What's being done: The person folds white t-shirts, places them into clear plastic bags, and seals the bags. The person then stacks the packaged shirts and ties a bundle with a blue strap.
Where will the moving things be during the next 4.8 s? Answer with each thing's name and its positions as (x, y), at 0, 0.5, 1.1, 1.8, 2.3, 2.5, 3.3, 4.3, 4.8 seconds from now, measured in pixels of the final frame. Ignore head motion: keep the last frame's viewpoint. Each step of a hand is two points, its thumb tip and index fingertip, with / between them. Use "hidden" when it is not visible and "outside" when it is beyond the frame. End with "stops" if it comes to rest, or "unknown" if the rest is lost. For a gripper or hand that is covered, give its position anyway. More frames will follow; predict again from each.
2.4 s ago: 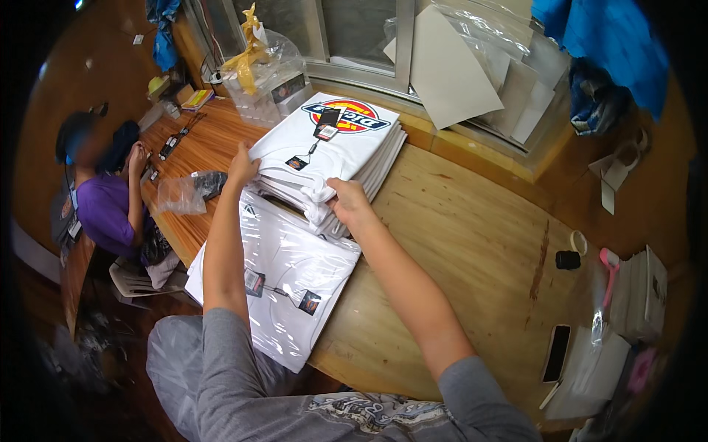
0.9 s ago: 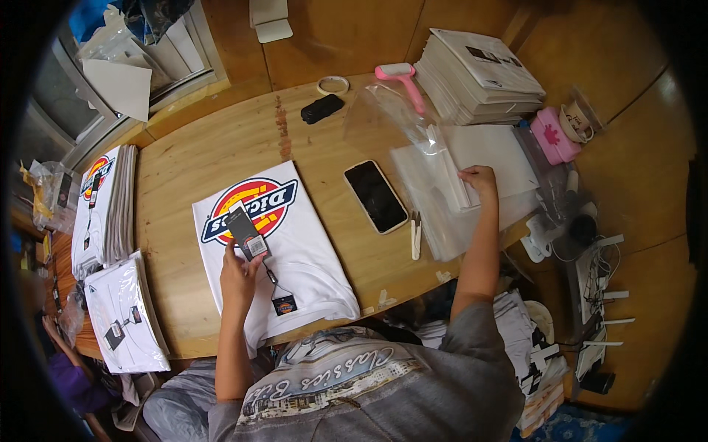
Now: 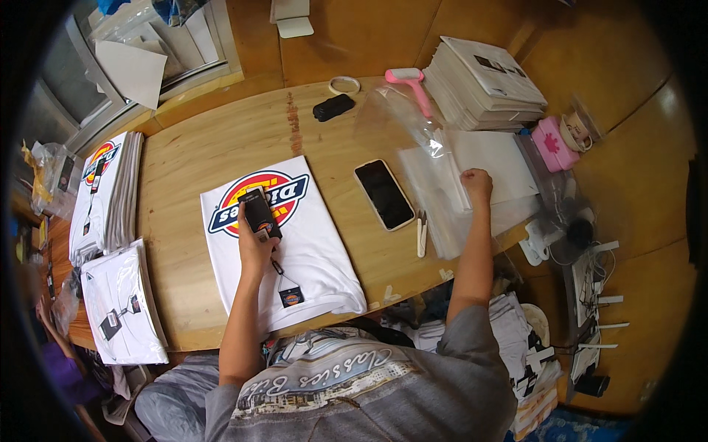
black smartphone: (384, 194) (384, 194) (384, 194) (384, 194) (384, 194) (384, 194) (384, 194) (283, 188) (265, 236)
white tissue paper sheet: (494, 168) (496, 168) (493, 167) (201, 222) (229, 181) (242, 190) (249, 182) (250, 188) (243, 171)
left hand: (277, 241)/(244, 203) (260, 240)/(260, 229) (263, 244)/(264, 231) (259, 229)/(252, 217) (263, 231)/(260, 228) (263, 238)/(258, 237) (246, 218)/(235, 211) (244, 228)/(236, 210) (243, 192)/(242, 183)
right hand: (463, 177)/(465, 175) (465, 177)/(469, 177) (470, 172)/(474, 173) (300, 236)/(292, 231) (292, 225)/(292, 218) (300, 193)/(301, 184) (302, 173)/(286, 148) (305, 213)/(284, 169) (265, 192)/(255, 182)

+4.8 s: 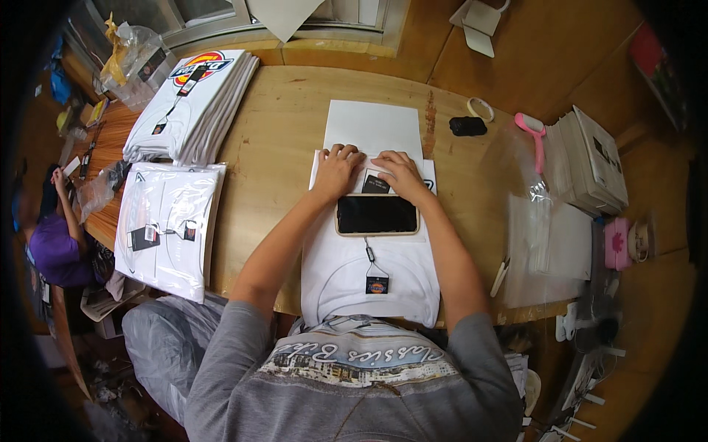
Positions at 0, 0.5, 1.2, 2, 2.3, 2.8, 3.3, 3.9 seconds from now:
white tissue paper sheet: (374, 149) (370, 179) (375, 183) stops
clear plastic bag: (514, 171) (514, 171) (514, 171) (514, 171) (514, 171) (517, 177) (509, 194) (519, 250)
left hand: (359, 168)/(361, 158) (342, 172)/(338, 160) (309, 234)/(303, 226) (319, 227)/(324, 218) (302, 257)/(295, 231) (287, 250)/(276, 221) (326, 256)/(325, 234) (454, 190)/(434, 67)
right hand: (380, 177)/(375, 163) (408, 174)/(405, 164) (438, 244)/(441, 234) (431, 236)/(444, 210) (430, 268)/(453, 233) (499, 171)/(503, 167) (525, 196)/(541, 195) (542, 259)/(523, 257)

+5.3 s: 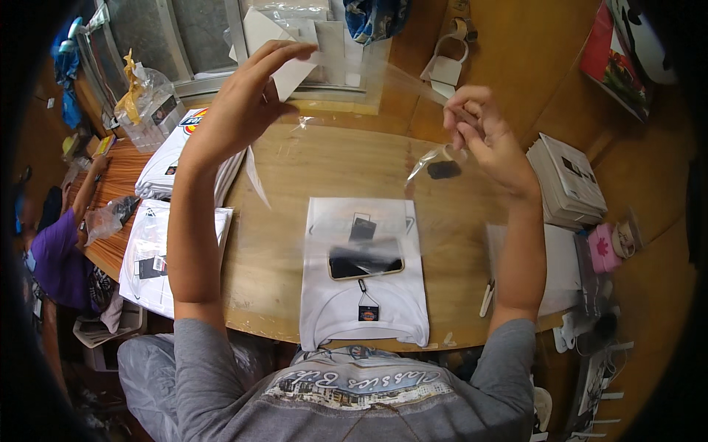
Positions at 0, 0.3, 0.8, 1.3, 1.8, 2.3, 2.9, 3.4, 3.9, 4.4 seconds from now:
white logo t-shirt with hang tags: (364, 273) (364, 273) (364, 273) (364, 273) (364, 273) (364, 273) (364, 273) (364, 273) (362, 282) (330, 279)
black smartphone: (366, 262) (366, 262) (366, 262) (366, 262) (366, 262) (388, 268) (465, 237) (467, 250) stops
white tissue paper sheet: (363, 223) (363, 223) (363, 223) (363, 223) (363, 223) (363, 223) (363, 223) (363, 223) (360, 241) hidden
clear plastic bag: (343, 160) (342, 177) (369, 135) (363, 169) (361, 190) (364, 187) (365, 186) (365, 207) (363, 275) (340, 279)
left hand: (291, 103)/(314, 50) (268, 71)/(288, 29) (307, 166)/(307, 167) (308, 196)/(307, 194) (301, 239)/(305, 235) (309, 238)/(308, 230) (308, 232)/(308, 231) (306, 252)/(304, 258) (307, 364)/(303, 364) (368, 251)/(372, 238)
right hand: (460, 134)/(445, 110) (451, 121)/(433, 117) (423, 166)/(422, 166) (415, 199)/(418, 196) (407, 250)/(408, 232) (400, 267)/(398, 233) (460, 255)/(469, 232) (424, 266)/(425, 266) (425, 348)/(425, 346) (434, 326)/(434, 312)

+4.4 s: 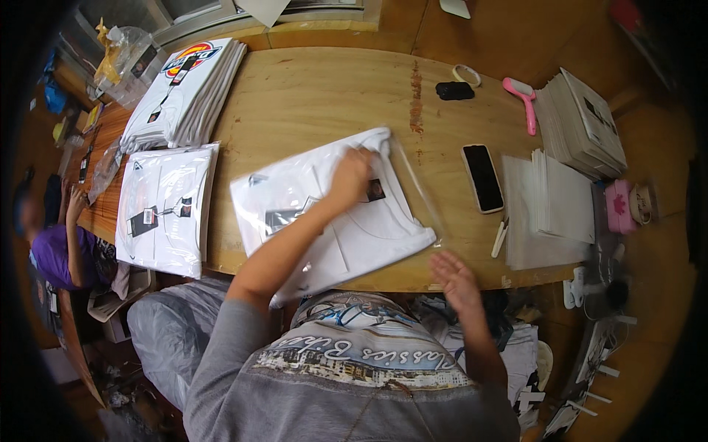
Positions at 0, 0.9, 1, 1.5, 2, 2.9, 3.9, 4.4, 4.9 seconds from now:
white logo t-shirt with hang tags: (326, 210) (345, 75) (364, 112) (366, 138) (366, 138) (366, 138) (363, 143) (364, 139) (361, 132)
clear plastic bag: (332, 210) (341, 71) (360, 114) (360, 145) (359, 145) (368, 150) (363, 143) (364, 139) (361, 132)
left hand: (366, 177)/(370, 162) (265, 67)/(269, 50) (292, 149)/(299, 135) (300, 206)/(292, 186) (304, 212)/(293, 189) (300, 230)/(315, 218) (302, 181)/(295, 181) (331, 208)/(323, 181) (299, 163)/(294, 151)
right hand: (440, 263)/(441, 246) (466, 78)/(461, 71) (449, 152)/(443, 145) (315, 225)/(314, 213) (308, 234)/(314, 229) (448, 226)/(437, 217) (436, 173)/(440, 172) (363, 205)/(368, 184) (436, 183)/(444, 161)

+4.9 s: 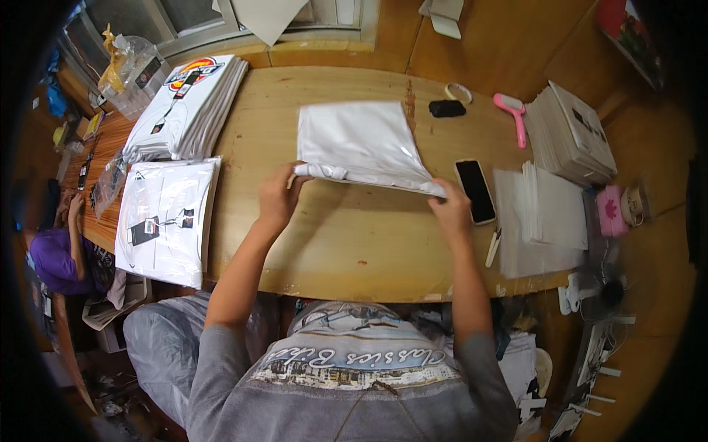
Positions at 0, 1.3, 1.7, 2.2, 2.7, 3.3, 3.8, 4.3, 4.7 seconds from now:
white logo t-shirt with hang tags: (362, 149) (365, 226) (362, 234) (157, 178) (160, 217) stops
white logo t-shirt with hang tags: (179, 105) (179, 105) (179, 105) (179, 105) (179, 105) (182, 109) (185, 111) (187, 101) (358, 191)
clear plastic bag: (362, 149) (365, 226) (362, 234) (157, 178) (160, 217) stops
left hand: (303, 177)/(299, 165) (341, 190)/(328, 166) (176, 248)/(149, 252) (153, 273)/(152, 265) (162, 258)/(146, 268) (138, 139)/(133, 145) (144, 142)/(134, 140) (144, 134)/(141, 122) (294, 271)/(292, 250)
right hand: (432, 198)/(440, 177) (382, 175)/(392, 155) (377, 172)/(375, 156) (195, 83)/(190, 67) (205, 211)/(211, 207) (194, 129)/(197, 132) (188, 123)/(197, 120) (211, 117)/(215, 108) (414, 254)/(412, 234)

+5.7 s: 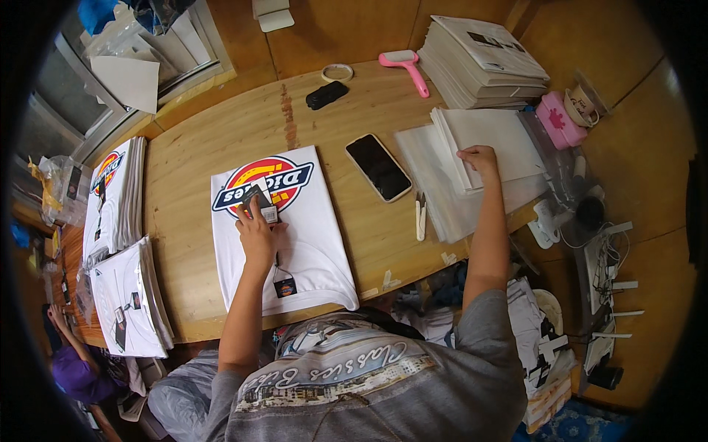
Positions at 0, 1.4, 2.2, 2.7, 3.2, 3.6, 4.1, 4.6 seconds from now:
white logo t-shirt with hang tags: (282, 230) (269, 244) (284, 240) stops
black smartphone: (378, 168) (378, 168) (378, 168) (367, 166) (218, 219) (211, 213) stops
white tissue paper sheet: (494, 146) (272, 145) (253, 169) (256, 170) (256, 170) (252, 154) (258, 184) (260, 189)
left hand: (280, 226)/(256, 195) (273, 230)/(278, 217) (248, 220)/(240, 199) (249, 222)/(241, 201) (234, 220)/(233, 200) (246, 177)/(249, 168) (235, 189)/(235, 182) (231, 238)/(240, 227)
right hand: (458, 153)/(463, 154) (286, 217)/(280, 207) (306, 217)/(304, 214) (372, 175)/(381, 138) (271, 232)/(245, 200) (267, 178)/(260, 165) (292, 168)/(294, 159) (329, 196)/(320, 198)

